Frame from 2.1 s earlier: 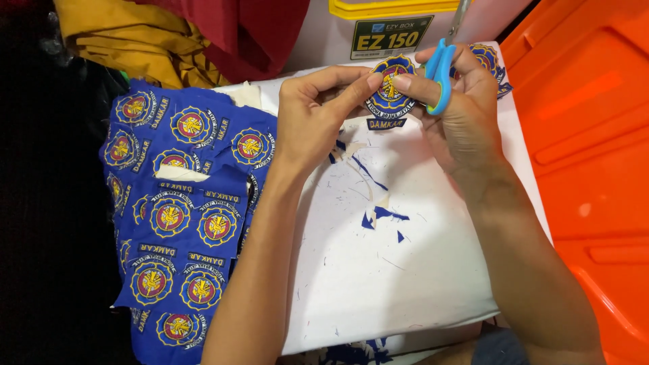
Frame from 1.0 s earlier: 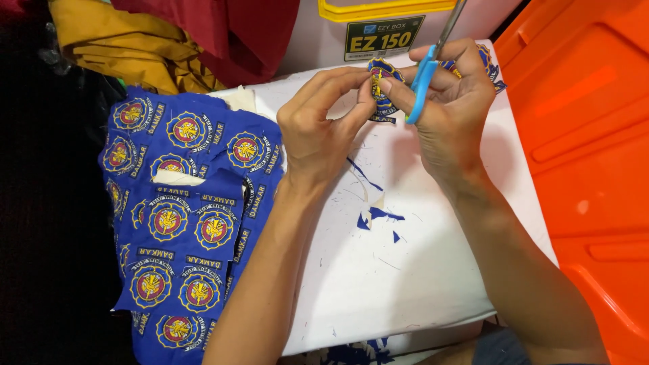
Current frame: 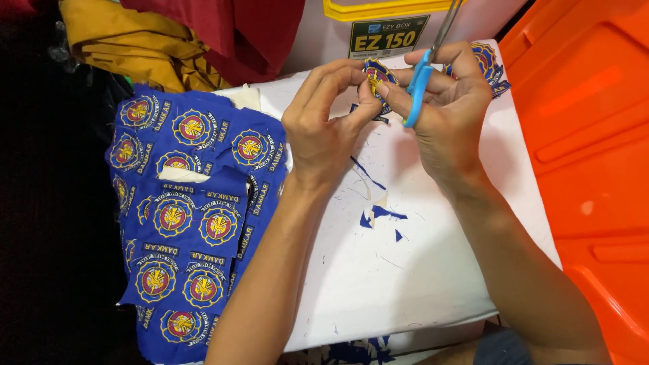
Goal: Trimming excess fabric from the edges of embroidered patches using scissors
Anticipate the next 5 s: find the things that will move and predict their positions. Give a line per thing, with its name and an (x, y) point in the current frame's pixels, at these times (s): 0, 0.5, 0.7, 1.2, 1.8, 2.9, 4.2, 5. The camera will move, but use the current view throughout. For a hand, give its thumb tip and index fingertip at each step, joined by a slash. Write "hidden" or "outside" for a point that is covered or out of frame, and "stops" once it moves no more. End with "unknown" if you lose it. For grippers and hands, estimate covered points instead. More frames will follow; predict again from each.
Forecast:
blue-handled scissors: (426, 63) (433, 57) (433, 56) (417, 65) (429, 59) (440, 50) (381, 104) (379, 104)
round embroidered DAMKAR patch: (378, 85) (387, 84) (388, 88) (381, 85) (379, 84) (388, 90) (348, 69) (345, 71)
left hand: (361, 82)/(361, 79) (374, 80)/(370, 70) (375, 80)/(374, 74) (371, 80)/(372, 72) (357, 81)/(356, 78) (377, 87)/(367, 54) (336, 62)/(328, 32) (333, 61)/(329, 32)
right hand: (380, 84)/(417, 66) (387, 79)/(428, 62) (387, 79)/(430, 63) (381, 85)/(420, 66) (382, 79)/(420, 62) (389, 78)/(418, 56) (396, 132)/(370, 142) (405, 118)/(368, 141)

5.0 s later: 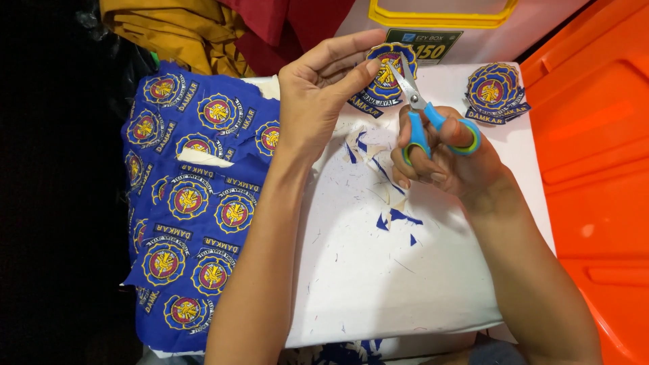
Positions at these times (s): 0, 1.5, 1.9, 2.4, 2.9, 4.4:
blue-handled scissors: (421, 112) (459, 76) (478, 70) (479, 76) (486, 69) (468, 82)
round embroidered DAMKAR patch: (386, 76) (393, 78) (421, 99) (427, 97) (428, 101) (422, 94)
left hand: (377, 65)/(376, 36) (384, 70)/(379, 41) (415, 89)/(406, 74) (419, 89)/(417, 83) (419, 93)/(407, 84) (414, 89)/(414, 85)
right hand: (448, 128)/(401, 146) (417, 99)/(447, 89) (427, 90)/(465, 72) (428, 90)/(477, 76) (429, 87)/(475, 73) (422, 91)/(468, 81)

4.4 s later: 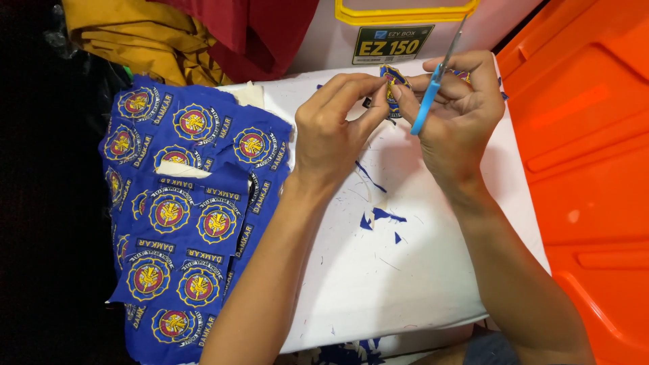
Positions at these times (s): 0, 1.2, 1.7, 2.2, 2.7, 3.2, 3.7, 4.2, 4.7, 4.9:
blue-handled scissors: (437, 76) (464, 60) (457, 61) (435, 79) (438, 77) (433, 79) (485, 57) (459, 62) stops
round embroidered DAMKAR patch: (392, 91) (402, 92) (399, 95) (395, 81) (395, 81) (394, 81) (400, 78) (398, 93) (397, 99) (397, 100)
left hand: (384, 87)/(383, 83) (388, 89)/(376, 57) (388, 95)/(387, 79) (387, 91)/(387, 75) (395, 92)/(392, 82) (395, 94)/(392, 84) (382, 84)/(382, 80) (385, 91)/(388, 87) (386, 97)/(382, 97) (381, 102)/(381, 100)
right hand: (393, 88)/(437, 75) (411, 74)/(452, 60) (401, 85)/(444, 61) (395, 88)/(443, 73) (398, 86)/(443, 73) (397, 83)/(438, 73) (433, 61)/(483, 60) (405, 88)/(443, 67) (402, 94)/(436, 68) (403, 94)/(438, 67)

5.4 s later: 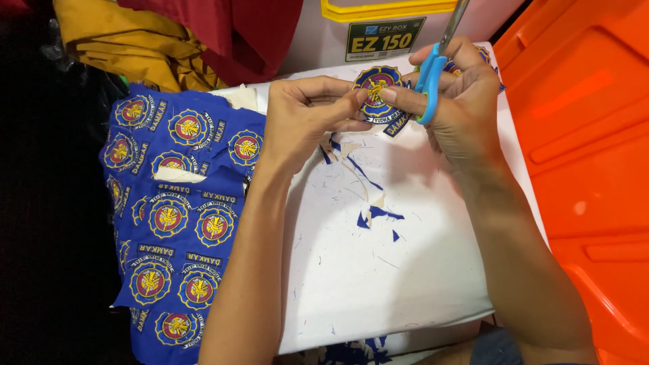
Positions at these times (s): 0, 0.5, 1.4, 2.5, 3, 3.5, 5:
blue-handled scissors: (436, 58) (433, 59) (428, 61) (439, 51) (433, 56) (432, 59) (447, 50)
left hand: (365, 95)/(367, 96) (365, 95)/(366, 100) (375, 83)/(359, 108) (362, 88)/(363, 97) (365, 96)/(363, 99) (363, 96)/(362, 97) (373, 94)/(362, 98)
right hand: (385, 92)/(420, 64) (383, 96)/(415, 66) (379, 95)/(407, 67) (387, 82)/(425, 59) (383, 90)/(417, 62) (381, 95)/(428, 71) (394, 82)/(430, 54)

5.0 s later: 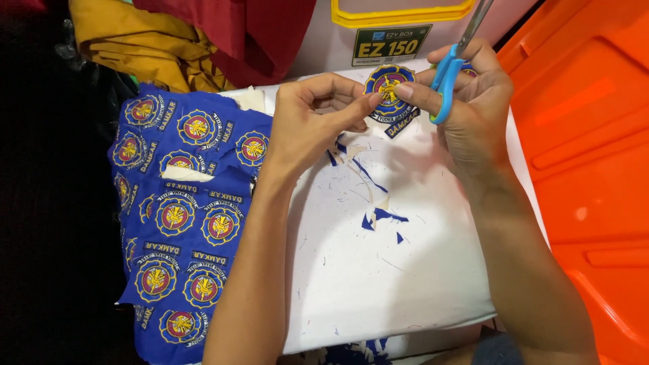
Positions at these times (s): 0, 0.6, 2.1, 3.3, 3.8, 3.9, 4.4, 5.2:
blue-handled scissors: (453, 58) (453, 60) (458, 57) (437, 87) (422, 97) (425, 95) (426, 93) (483, 55)
round embroidered DAMKAR patch: (390, 96) (390, 95) (390, 76) (378, 84) (378, 88) (380, 88) (383, 89) (387, 85)
left hand: (381, 99)/(369, 102) (380, 104)/(373, 94) (381, 108)/(369, 80) (377, 98)/(375, 87) (380, 99)/(376, 92) (382, 100)/(378, 91) (385, 99)/(379, 93) (365, 96)/(360, 93)
right hand: (401, 87)/(436, 61) (400, 87)/(436, 63) (404, 87)/(436, 62) (387, 96)/(432, 78) (388, 96)/(433, 83) (391, 94)/(435, 82) (393, 96)/(435, 76) (416, 68)/(475, 42)

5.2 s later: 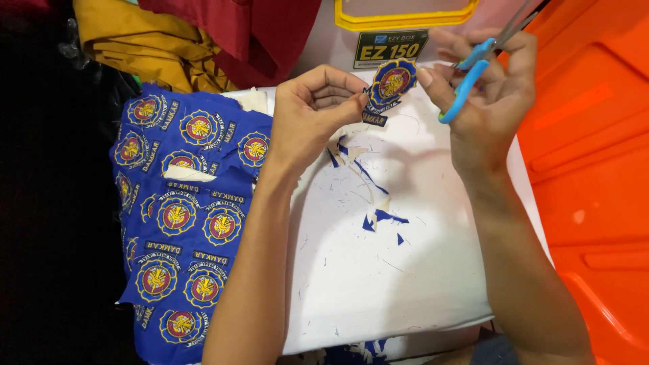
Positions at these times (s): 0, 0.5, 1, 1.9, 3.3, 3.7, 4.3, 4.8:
blue-handled scissors: (484, 58) (466, 66) (447, 85) (437, 95) (428, 101) (418, 107) (434, 95) (421, 120)
round embroidered DAMKAR patch: (389, 86) (405, 91) (398, 91) (397, 94) (393, 96) (389, 98) (392, 97) (375, 77)
left hand: (368, 97)/(362, 94) (371, 95)/(374, 95) (378, 97)/(377, 89) (381, 92)/(378, 83) (378, 100)/(375, 89) (375, 99)/(372, 86) (377, 98)/(370, 92) (352, 82)/(352, 77)
right hand: (418, 70)/(477, 45) (404, 83)/(454, 69) (395, 89)/(445, 77) (394, 93)/(444, 80) (389, 94)/(437, 82) (386, 99)/(431, 85) (391, 95)/(441, 80) (405, 162)/(413, 146)

